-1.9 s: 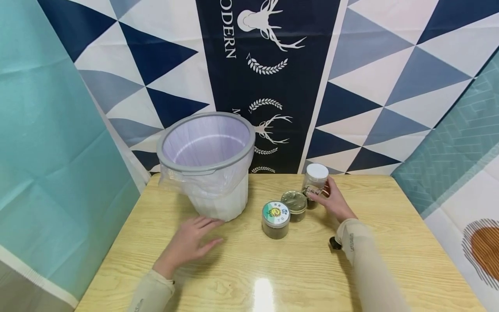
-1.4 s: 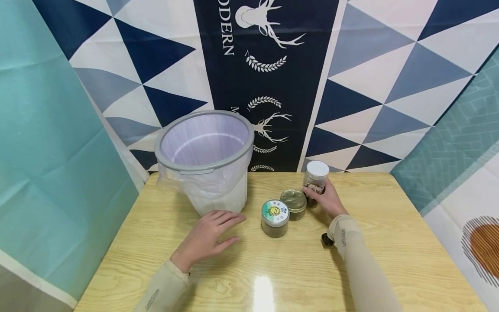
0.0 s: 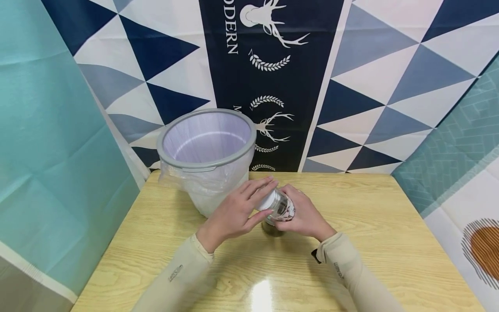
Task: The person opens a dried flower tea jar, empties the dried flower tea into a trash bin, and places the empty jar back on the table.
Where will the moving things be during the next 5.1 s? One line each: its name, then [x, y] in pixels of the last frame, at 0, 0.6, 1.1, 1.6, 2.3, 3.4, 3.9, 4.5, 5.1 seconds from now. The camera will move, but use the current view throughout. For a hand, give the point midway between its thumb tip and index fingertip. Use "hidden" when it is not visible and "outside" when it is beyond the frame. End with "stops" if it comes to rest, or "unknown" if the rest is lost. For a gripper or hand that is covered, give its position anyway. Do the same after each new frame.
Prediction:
left hand: [283, 197] [281, 201] [279, 195] [284, 198] [279, 196] [284, 204] [284, 204] [283, 198] [289, 206]
right hand: [282, 209] [279, 214] [281, 211] [287, 209] [288, 211] [289, 212] [290, 213] stops

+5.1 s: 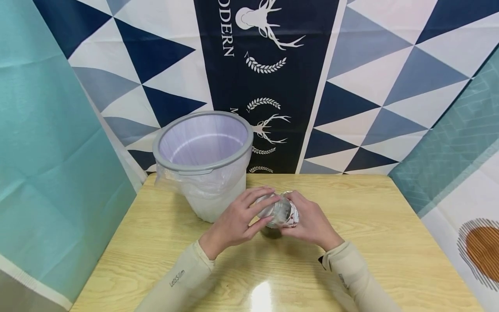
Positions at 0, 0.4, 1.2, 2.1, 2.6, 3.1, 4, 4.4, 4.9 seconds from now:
white round jar lid: [266, 208] [266, 206] [266, 210] [263, 211] [266, 212] [263, 210] [262, 207] [263, 207] [255, 205]
left hand: [286, 208] [278, 199] [286, 206] [281, 206] [288, 215] [283, 204] [278, 201] [277, 201] [268, 204]

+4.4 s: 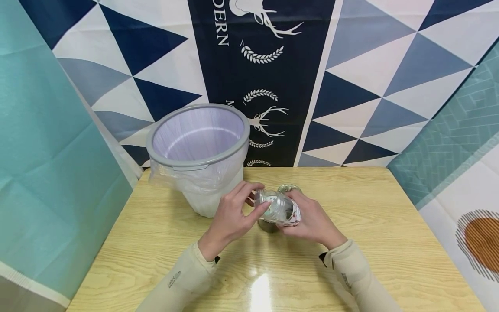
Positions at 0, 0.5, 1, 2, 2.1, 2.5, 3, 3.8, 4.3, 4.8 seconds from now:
clear plastic tea jar with floral label: [284, 210] [290, 205] [293, 201] [300, 200] [301, 199] [303, 200] [304, 203] [303, 198] [307, 193] [301, 169]
white round jar lid: [260, 203] [252, 201] [244, 213] [231, 232] [231, 233] [228, 236] [226, 237] stops
left hand: [275, 196] [265, 200] [258, 213] [245, 232] [244, 233] [241, 235] [236, 237] [232, 238] [189, 210] [144, 123]
right hand: [288, 214] [292, 210] [293, 206] [297, 203] [297, 202] [299, 203] [301, 205] [301, 201] [304, 196] [300, 172]

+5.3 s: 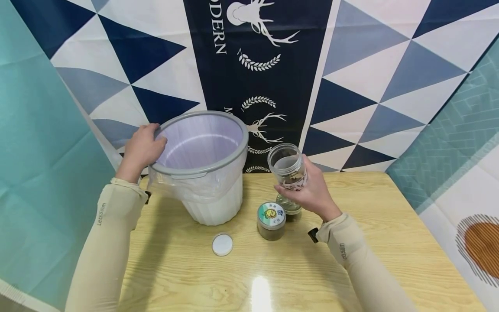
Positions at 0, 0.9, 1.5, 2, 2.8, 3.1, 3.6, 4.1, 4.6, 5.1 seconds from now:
clear plastic tea jar with floral label: [290, 169] [289, 129] [258, 102] [247, 99] [245, 97] [245, 96] [245, 94] [244, 92] stops
right hand: [289, 173] [293, 137] [271, 108] [262, 102] [256, 96] [258, 94] [257, 91] [255, 88] [255, 87] [257, 80]

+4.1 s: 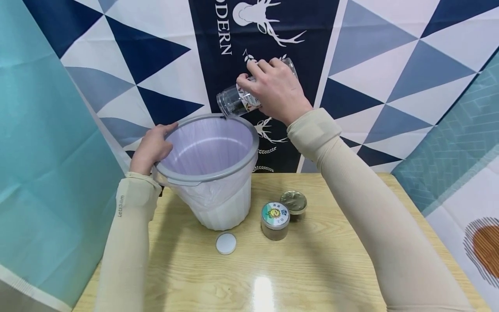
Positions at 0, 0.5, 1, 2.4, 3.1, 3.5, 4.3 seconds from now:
right hand: [260, 89] [261, 88] [262, 81] [260, 73] [257, 73] [259, 74] [253, 79]

